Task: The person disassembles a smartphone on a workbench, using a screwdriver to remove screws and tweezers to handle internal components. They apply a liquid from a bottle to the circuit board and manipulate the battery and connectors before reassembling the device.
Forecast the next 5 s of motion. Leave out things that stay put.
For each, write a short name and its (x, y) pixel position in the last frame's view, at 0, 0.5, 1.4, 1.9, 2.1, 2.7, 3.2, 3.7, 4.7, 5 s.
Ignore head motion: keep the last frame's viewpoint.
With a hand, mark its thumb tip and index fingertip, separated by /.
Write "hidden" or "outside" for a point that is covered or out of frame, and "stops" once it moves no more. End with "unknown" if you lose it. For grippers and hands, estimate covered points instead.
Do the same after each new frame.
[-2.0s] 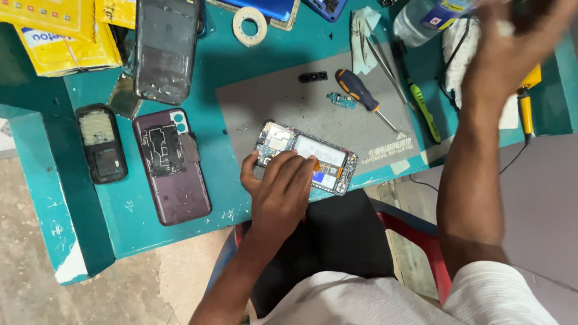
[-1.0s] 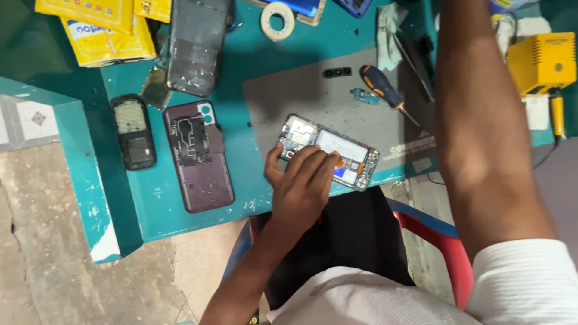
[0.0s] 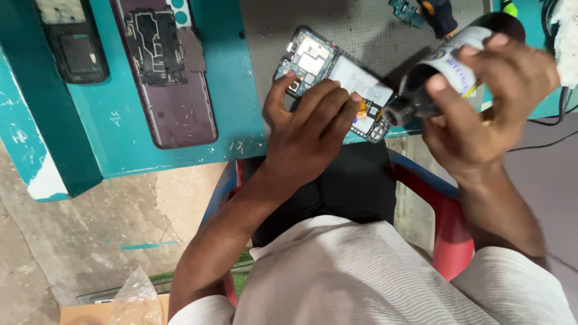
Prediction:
dark bottle with white Mechanic label: (456, 68) (457, 77) (456, 79) (457, 78) (456, 78) (464, 83) (465, 90) stops
right hand: (436, 96)/(437, 80) (421, 101)/(415, 101) (409, 111)/(407, 106) (410, 109)/(406, 105) (413, 107)/(406, 104) (431, 96)/(445, 93) (425, 110)/(423, 108) (422, 116)/(417, 112) (418, 113)/(413, 110) (417, 114)/(413, 109)

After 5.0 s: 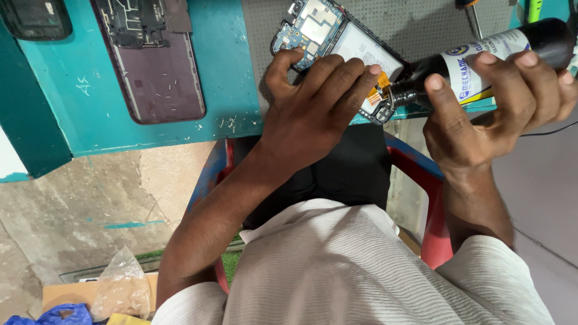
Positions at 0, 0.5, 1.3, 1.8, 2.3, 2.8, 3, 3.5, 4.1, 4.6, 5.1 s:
green and black toothbrush: (535, 9) (535, 9) (535, 9) (527, 41) (520, 74) (485, 78) (514, 66) (504, 74) (479, 92) (516, 80) (494, 83)
left hand: (355, 94)/(370, 73) (360, 95)/(377, 70) (371, 88)/(380, 70) (379, 90)/(394, 69) (392, 80)/(400, 75) (397, 85)/(395, 81) (394, 89)/(393, 83) (396, 88)/(393, 84) (390, 87)/(393, 82) stops

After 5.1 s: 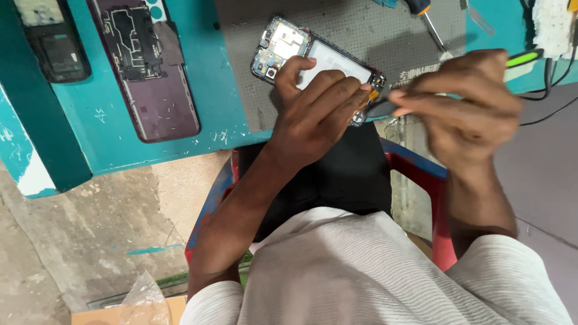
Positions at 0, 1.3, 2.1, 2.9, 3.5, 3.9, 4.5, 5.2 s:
opened smartphone with exposed circuit board: (318, 70) (326, 79) (324, 80) (325, 79) (331, 88) (338, 92) (317, 80) (321, 79)
green and black toothbrush: (456, 82) (467, 81) (481, 77) (470, 75) (515, 49) (504, 34) (490, 14) (490, 14)
left hand: (367, 98)/(365, 93) (365, 96)/(369, 87) (365, 95)/(367, 85) (362, 93)/(364, 84) (356, 84)/(355, 74) (314, 59)/(303, 36) (304, 108)/(305, 79) (315, 114)/(307, 87)
right hand: (399, 97)/(395, 98) (406, 85)/(392, 87) (412, 86)/(401, 88) (413, 81)/(402, 80) (476, 56)/(453, 53) (454, 55)/(459, 33) (319, 87)/(319, 64) (324, 93)/(322, 62)

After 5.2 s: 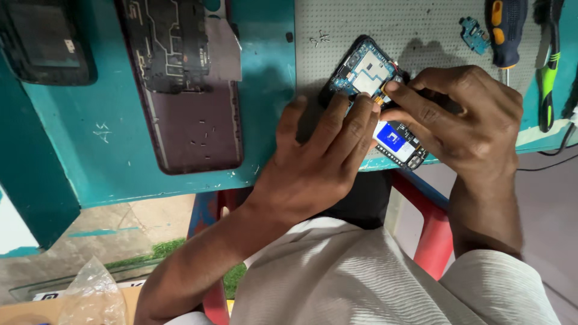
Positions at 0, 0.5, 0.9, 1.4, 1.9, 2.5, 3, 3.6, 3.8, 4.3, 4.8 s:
right hand: (377, 118)/(391, 88) (380, 119)/(387, 86) (375, 132)/(392, 90) (366, 135)/(397, 99) (374, 128)/(402, 88) (377, 136)/(396, 91) (367, 130)/(405, 100) (361, 134)/(399, 98) (373, 136)/(401, 95) (369, 134)/(394, 89) (371, 137)/(396, 84)

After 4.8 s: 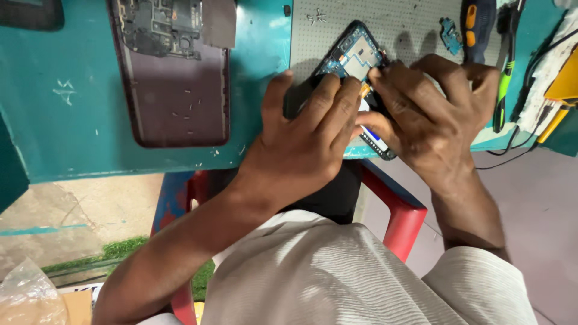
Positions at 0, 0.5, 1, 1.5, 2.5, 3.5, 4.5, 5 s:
left hand: (351, 128)/(342, 94) (352, 132)/(344, 93) (344, 129)/(338, 101) (348, 130)/(338, 107) (339, 133)/(342, 106) (338, 134)/(338, 110) (341, 131)/(345, 107) (348, 128)/(345, 98)
right hand: (351, 121)/(374, 71) (352, 128)/(377, 88) (343, 126)/(364, 86) (341, 124)/(363, 87) (341, 118)/(359, 94) (340, 119)/(358, 99) (370, 82)/(387, 30) (369, 69)/(386, 31)

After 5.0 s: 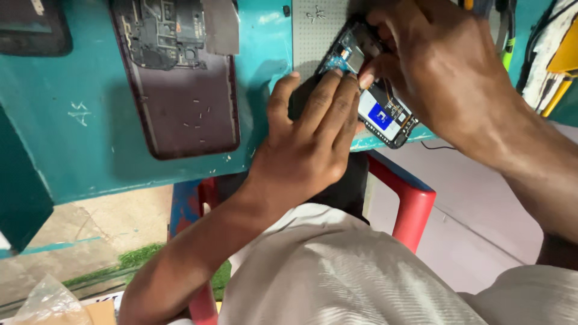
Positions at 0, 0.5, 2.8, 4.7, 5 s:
left hand: (351, 121)/(345, 91) (353, 119)/(342, 83) (350, 114)/(340, 81) (351, 114)/(343, 76) (352, 116)/(340, 85)
right hand: (367, 60)/(382, 19) (361, 58)/(387, 30) (372, 31)/(379, 17) (358, 52)/(371, 38) (353, 40)/(361, 47)

